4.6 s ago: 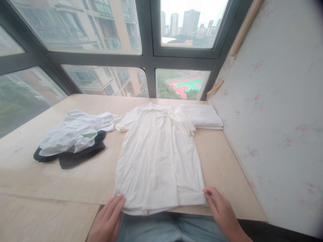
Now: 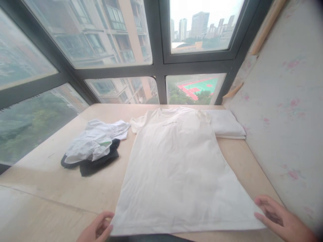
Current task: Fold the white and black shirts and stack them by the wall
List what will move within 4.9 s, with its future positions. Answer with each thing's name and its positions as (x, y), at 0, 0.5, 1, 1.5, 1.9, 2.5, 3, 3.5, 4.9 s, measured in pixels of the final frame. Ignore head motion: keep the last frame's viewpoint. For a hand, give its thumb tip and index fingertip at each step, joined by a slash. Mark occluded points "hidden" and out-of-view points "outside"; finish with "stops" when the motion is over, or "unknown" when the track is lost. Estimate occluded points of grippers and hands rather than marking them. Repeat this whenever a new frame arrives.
cream-white T-shirt with small chest lettering: hidden (174, 159) (175, 155) (173, 152) (172, 151) (171, 152) (171, 152) (171, 150) (171, 148)

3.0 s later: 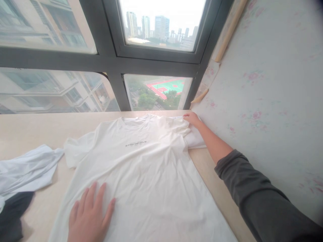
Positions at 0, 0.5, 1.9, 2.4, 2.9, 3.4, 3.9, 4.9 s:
cream-white T-shirt with small chest lettering: (140, 179) (140, 178) (140, 179) (140, 179) (140, 178) (142, 180) (141, 181) (146, 171)
left hand: (109, 202)/(103, 186) (110, 202)/(104, 187) (109, 202)/(103, 186) (108, 202)/(103, 186) (109, 203)/(104, 186) (108, 202)/(104, 187) (108, 202)/(103, 187) (171, 117)/(170, 114)
right hand: (183, 116)/(184, 116) (169, 115)/(171, 119) (192, 134)/(189, 130) (188, 121)/(189, 117) (183, 116)/(185, 114) (185, 112)/(182, 108) (184, 134)/(180, 124) (169, 133)/(172, 118)

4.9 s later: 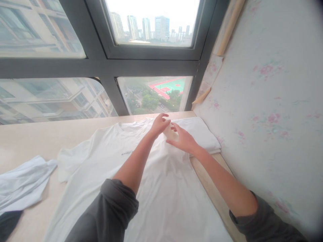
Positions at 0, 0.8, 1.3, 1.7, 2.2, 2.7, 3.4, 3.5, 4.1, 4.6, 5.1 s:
left hand: (170, 121)/(169, 118) (173, 134)/(170, 127) (177, 133)/(174, 125) (178, 132)/(174, 126) (178, 130)/(174, 125) (192, 162)/(192, 158) (163, 130)/(162, 128) (164, 125)/(162, 123) (170, 121)/(167, 118) (172, 122)/(167, 122) (166, 120)/(163, 119)
right hand: (167, 140)/(171, 123) (184, 122)/(184, 122) (190, 115)/(187, 114) (186, 138)/(186, 131) (191, 135)/(191, 133) unknown

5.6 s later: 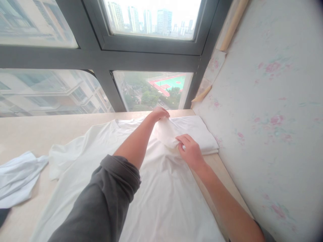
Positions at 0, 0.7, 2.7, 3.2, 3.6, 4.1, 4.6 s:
cream-white T-shirt with small chest lettering: (143, 183) (147, 182) hidden (114, 210) (107, 221) outside (83, 229)

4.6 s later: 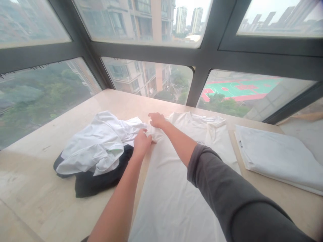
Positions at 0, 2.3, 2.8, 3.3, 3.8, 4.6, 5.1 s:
cream-white T-shirt with small chest lettering: (179, 182) (209, 187) (208, 188) (250, 234) (250, 234) (250, 234) (258, 236)
right hand: (151, 121)/(148, 117) (194, 117)/(188, 117) (193, 122)/(195, 118) (220, 177)/(214, 164) (205, 174)/(205, 158) outside outside

